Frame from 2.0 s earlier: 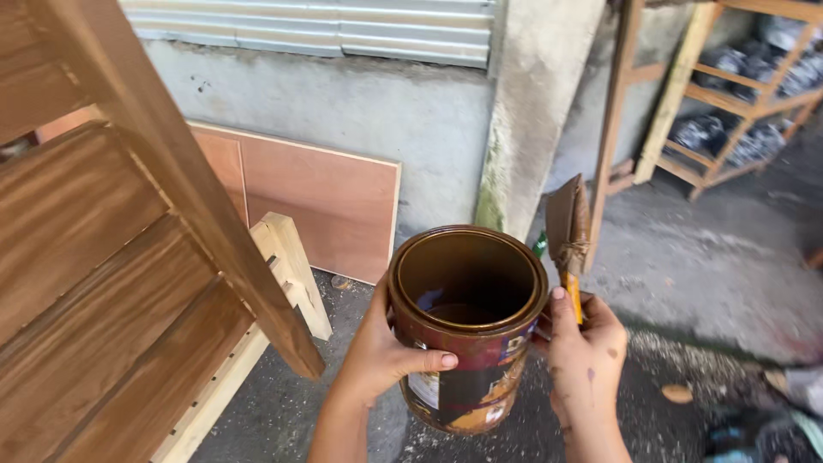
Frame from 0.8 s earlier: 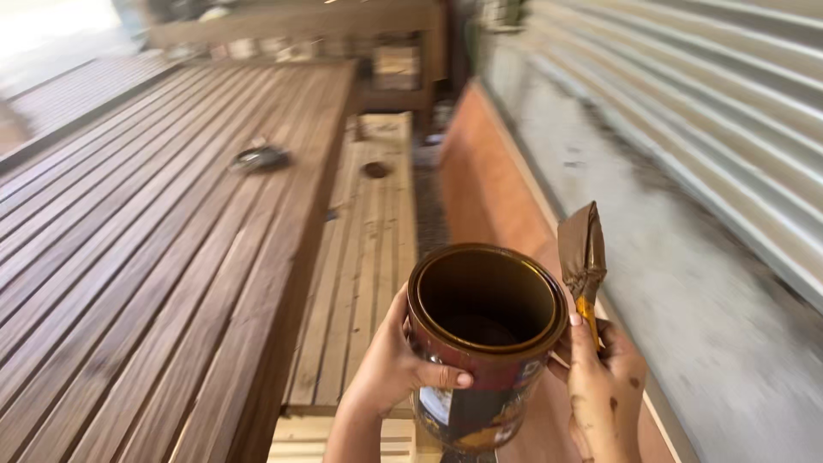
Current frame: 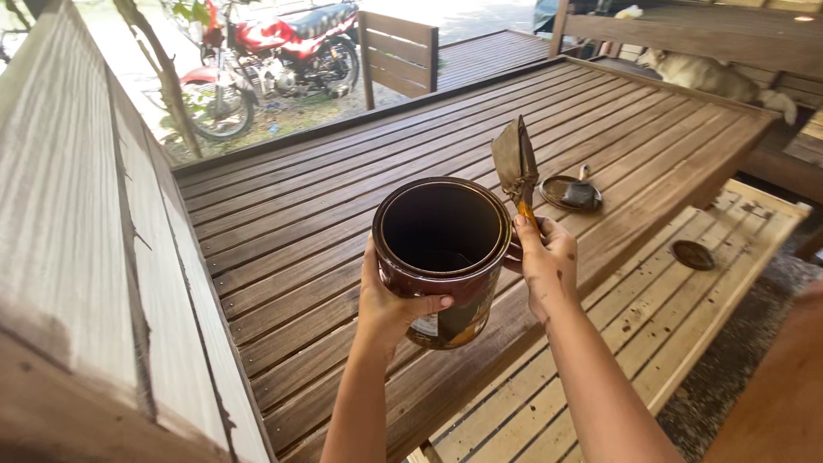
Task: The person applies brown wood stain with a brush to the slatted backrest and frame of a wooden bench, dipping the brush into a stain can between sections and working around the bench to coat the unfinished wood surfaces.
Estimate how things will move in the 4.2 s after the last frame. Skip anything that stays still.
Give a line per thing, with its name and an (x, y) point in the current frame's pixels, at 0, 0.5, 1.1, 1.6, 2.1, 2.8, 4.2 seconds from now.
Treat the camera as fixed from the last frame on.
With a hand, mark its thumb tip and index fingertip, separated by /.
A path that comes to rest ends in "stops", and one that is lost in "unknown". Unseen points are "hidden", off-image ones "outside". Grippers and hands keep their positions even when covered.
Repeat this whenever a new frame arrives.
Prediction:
open dark red can of wood stain: (441, 264) (465, 250) (478, 248) stops
paintbrush with yellow handle: (519, 179) (501, 178) (496, 160) (479, 188) (461, 218) (467, 224) (298, 287)
left hand: (455, 303)/(391, 228) (486, 273)/(406, 227) (466, 290)/(375, 260) (418, 320)/(354, 303) (453, 292)/(406, 273) (480, 301)/(437, 265) (350, 410)/(326, 391)
right hand: (521, 216)/(513, 221) (509, 202)/(498, 211) (521, 186)/(526, 189) (463, 240)/(458, 242) (485, 223)/(473, 205) (494, 237)/(483, 218) (336, 301)/(337, 315)

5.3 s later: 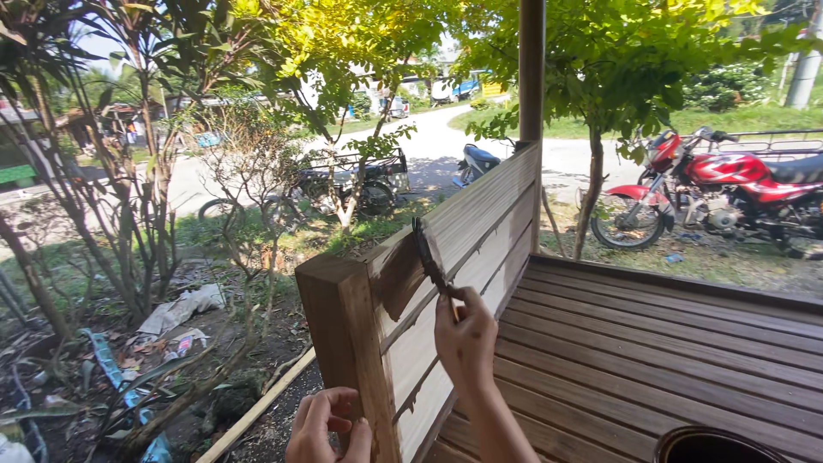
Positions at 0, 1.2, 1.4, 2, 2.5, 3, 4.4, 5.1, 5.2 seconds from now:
paintbrush with yellow handle: (432, 266) (434, 285) (442, 277) (484, 395) (499, 395) (503, 329) (488, 222) (500, 200) (495, 207)
left hand: (362, 419)/(351, 395) (380, 445)/(367, 420) outside/(359, 448) outside/(419, 446) outside/(442, 423) (478, 408)/(457, 373) (380, 285)/(379, 270) (433, 272)/(430, 256) (441, 258)/(436, 243)
right hand: (441, 298)/(442, 299) (451, 308)/(459, 305) (455, 306)/(460, 311) (506, 425)/(518, 435) (512, 441)/(527, 427) (502, 360)/(512, 364) (502, 231)/(506, 241) (512, 206)/(511, 211) (509, 218)/(510, 225)

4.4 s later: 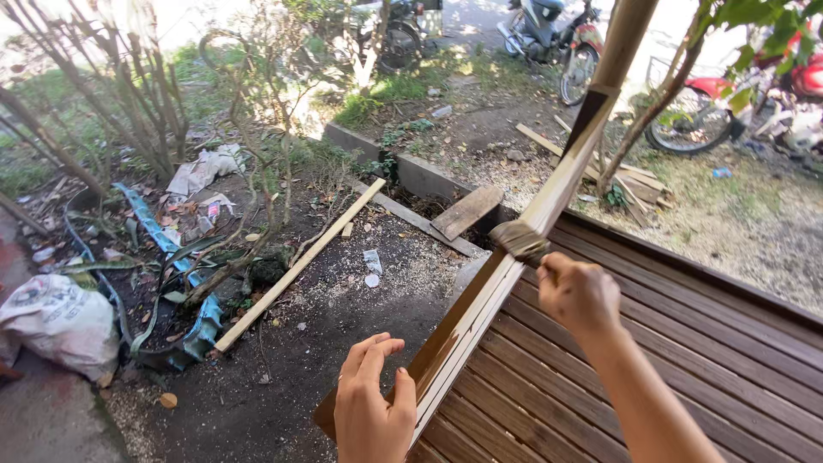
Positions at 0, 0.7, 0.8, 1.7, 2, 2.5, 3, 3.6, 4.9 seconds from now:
paintbrush with yellow handle: (529, 248) (552, 192) (542, 203) (552, 217) (577, 160) (585, 139) (517, 255) (428, 398) (400, 449)
left hand: (396, 372)/(396, 344) (454, 343)/(454, 312) (465, 327)/(464, 296) (515, 272)/(504, 238) (512, 285)/(502, 247) (479, 295)/(469, 261) (408, 331)/(409, 291) (352, 378)/(356, 336) (333, 437)/(335, 389)
right hand: (542, 268)/(543, 276) (563, 205)/(561, 208) (555, 223)/(554, 228) (568, 239)/(574, 242) (585, 177)/(584, 180) (595, 150)/(593, 153) (531, 284)/(534, 286) (455, 451)/(455, 431) outside

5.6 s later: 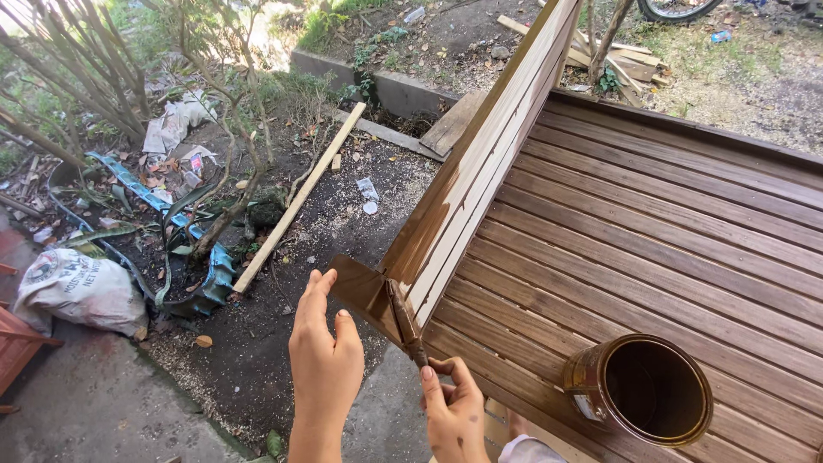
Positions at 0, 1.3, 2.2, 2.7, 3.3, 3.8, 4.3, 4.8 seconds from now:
paintbrush with yellow handle: (409, 332) (423, 329) (420, 344) (408, 285) (418, 299) (446, 237) (438, 269) (427, 294)
left hand: (340, 311)/(331, 274) (352, 315)/(340, 273) (351, 314)/(341, 275) (332, 310)/(321, 267) (338, 312)/(325, 272) (363, 309)/(352, 267) stops
right hand: (425, 374)/(426, 373) (438, 350)/(441, 361) (440, 364)/(442, 375) (443, 316)/(441, 301) (430, 334)/(429, 336) (457, 273)/(455, 279) (451, 293)/(463, 286) (439, 323)/(437, 322)

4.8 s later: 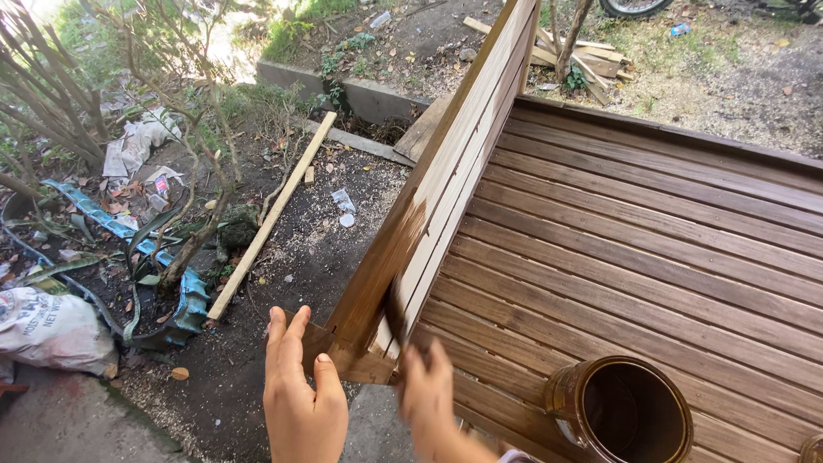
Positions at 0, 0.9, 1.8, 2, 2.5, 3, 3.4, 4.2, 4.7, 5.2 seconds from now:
paintbrush with yellow handle: (396, 322) (418, 261) (445, 171) (391, 299) (448, 180) (470, 157) (400, 289) (440, 206) (431, 209) (445, 179)
left hand: (318, 356)/(302, 308) (317, 349)/(303, 302) (326, 320)/(314, 273) (327, 305)/(313, 258) (320, 303)/(302, 253) (332, 297)/(315, 251) (330, 300)/(316, 252) (343, 295)/(332, 246) (359, 285)/(349, 236) (357, 279)/(345, 239)
right hand: (410, 353)/(409, 350) (425, 295)/(428, 298) (449, 209)/(446, 215) (404, 336)/(404, 332) (469, 224)/(468, 223) (489, 183)/(493, 185) (408, 326)/(407, 324) (450, 238)/(448, 246) (442, 250)/(442, 255) (454, 220)/(452, 219)

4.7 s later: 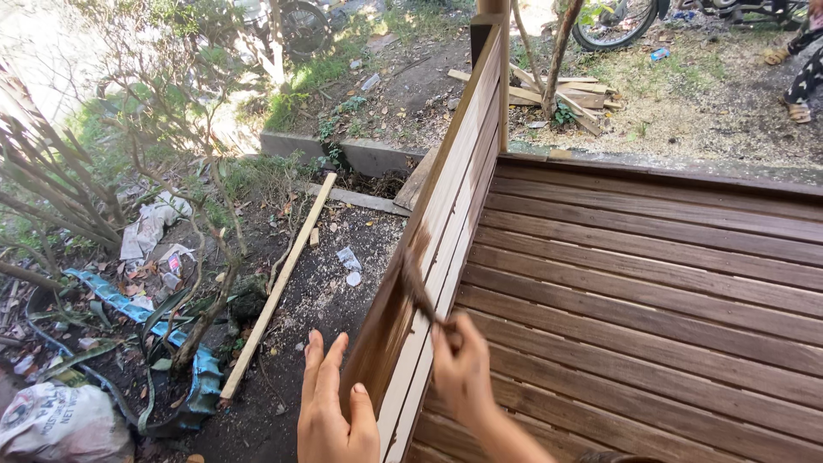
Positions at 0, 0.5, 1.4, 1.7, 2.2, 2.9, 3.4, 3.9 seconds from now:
paintbrush with yellow handle: (420, 293) (432, 259) (429, 328) (451, 245) (430, 397) (431, 297) (426, 329) (406, 398)
left hand: (350, 393)/(336, 340) (351, 379)/(335, 336) (364, 380)/(350, 331) (338, 394)/(323, 344) (343, 377)/(328, 329) (328, 393)/(312, 338) (330, 398)/(314, 347) (295, 410)/(277, 359)
right hand: (437, 336)/(437, 341) (446, 300)/(443, 299) (447, 361)/(446, 365) (459, 263)/(457, 272) (456, 430)/(457, 420) (419, 331)/(422, 342) (434, 365)/(434, 373) (413, 443)/(417, 446)

